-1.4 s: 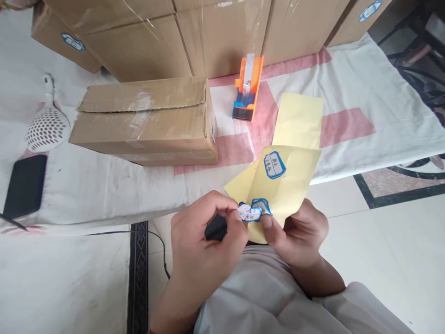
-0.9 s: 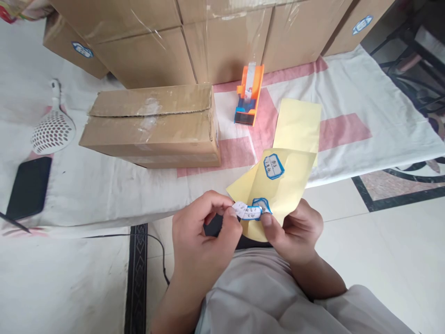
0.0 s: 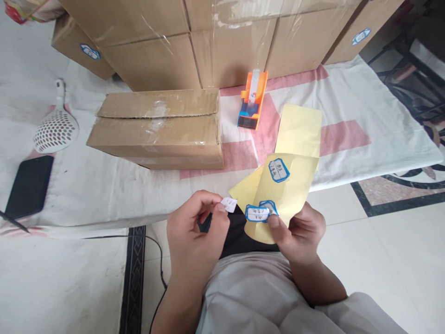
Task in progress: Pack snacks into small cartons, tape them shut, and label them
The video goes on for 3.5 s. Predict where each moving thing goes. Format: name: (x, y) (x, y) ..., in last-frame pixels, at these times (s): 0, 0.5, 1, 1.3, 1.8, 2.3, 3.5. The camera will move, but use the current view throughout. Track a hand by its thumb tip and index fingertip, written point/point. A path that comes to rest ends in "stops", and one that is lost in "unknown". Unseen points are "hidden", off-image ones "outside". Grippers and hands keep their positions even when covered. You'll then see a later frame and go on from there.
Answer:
yellow sticker backing sheet: (278, 193) (339, 138) (305, 142) stops
small white label with blue border: (229, 204) (222, 200) (227, 195) (243, 205) (259, 216) (229, 142) (214, 141)
left hand: (217, 204)/(223, 213) (216, 196)/(220, 206) (232, 195)/(229, 200) (239, 205)/(242, 214) (251, 208)/(254, 208) (215, 181)/(214, 174) (175, 141)/(174, 126)
right hand: (264, 214)/(263, 220) (359, 149)/(352, 153) (300, 164)/(301, 176) (259, 197)/(258, 211) (257, 214)/(259, 217) (235, 137)/(237, 148) (196, 178)/(214, 135)

